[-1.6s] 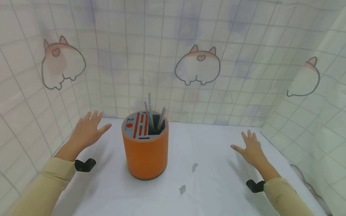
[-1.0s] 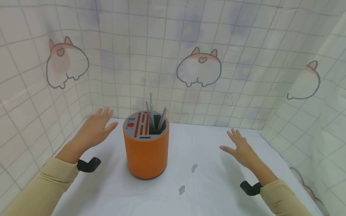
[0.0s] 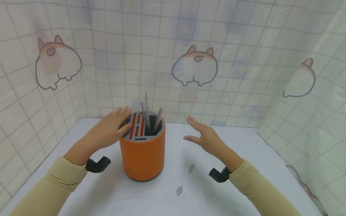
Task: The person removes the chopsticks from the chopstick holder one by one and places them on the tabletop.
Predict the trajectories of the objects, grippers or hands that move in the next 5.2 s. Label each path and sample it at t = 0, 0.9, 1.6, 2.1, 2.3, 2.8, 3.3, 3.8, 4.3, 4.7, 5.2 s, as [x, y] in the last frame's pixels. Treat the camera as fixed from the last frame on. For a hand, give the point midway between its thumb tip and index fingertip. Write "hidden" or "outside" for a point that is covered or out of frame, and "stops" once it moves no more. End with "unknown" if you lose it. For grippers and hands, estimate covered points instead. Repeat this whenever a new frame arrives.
pink chopstick: hidden hidden [158, 118] [161, 115] [166, 111] [185, 92] [189, 129] [178, 164] [176, 173] [175, 176] [173, 174]
left hand: [133, 117] [142, 120] stops
right hand: [185, 127] [164, 119] [159, 118] [165, 110] [171, 103] [198, 79] [200, 102] [179, 137] [176, 148] [176, 151] [171, 119]

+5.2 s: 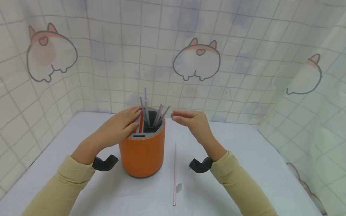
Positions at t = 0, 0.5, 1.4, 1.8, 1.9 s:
purple chopstick: [163, 116] [163, 116] [172, 98] [192, 83] [204, 78]
right hand: [172, 116] [164, 113] [179, 83] [203, 65] [215, 61]

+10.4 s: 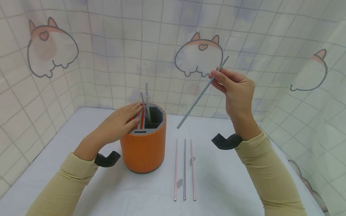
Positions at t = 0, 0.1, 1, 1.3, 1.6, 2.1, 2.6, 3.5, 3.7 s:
blue chopstick: [203, 92] [205, 101] [207, 159] [204, 166] [203, 168] stops
green chopstick: [149, 110] [149, 110] [149, 110] [149, 110] [149, 110] [149, 110] [149, 110] [167, 89] [182, 75]
right hand: [212, 72] [211, 80] [205, 133] [201, 139] [199, 144] [189, 121] [156, 110] [167, 79] [185, 65]

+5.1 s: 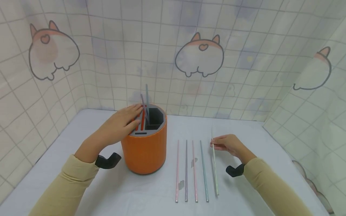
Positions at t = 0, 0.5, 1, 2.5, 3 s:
green chopstick: [215, 162] [212, 168] stops
purple chopstick: [144, 106] [144, 106] [144, 106] [152, 93] [185, 71]
right hand: [209, 140] [209, 146] [190, 121] [153, 86] [189, 59]

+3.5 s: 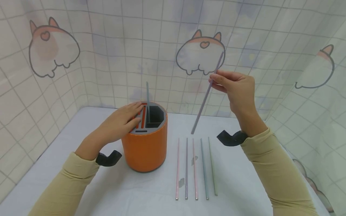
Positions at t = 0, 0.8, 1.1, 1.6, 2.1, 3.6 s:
purple chopstick: [208, 93] [219, 148] [220, 160] [220, 166] stops
right hand: [210, 75] [216, 125] [215, 137] [215, 147] [201, 123] [152, 93]

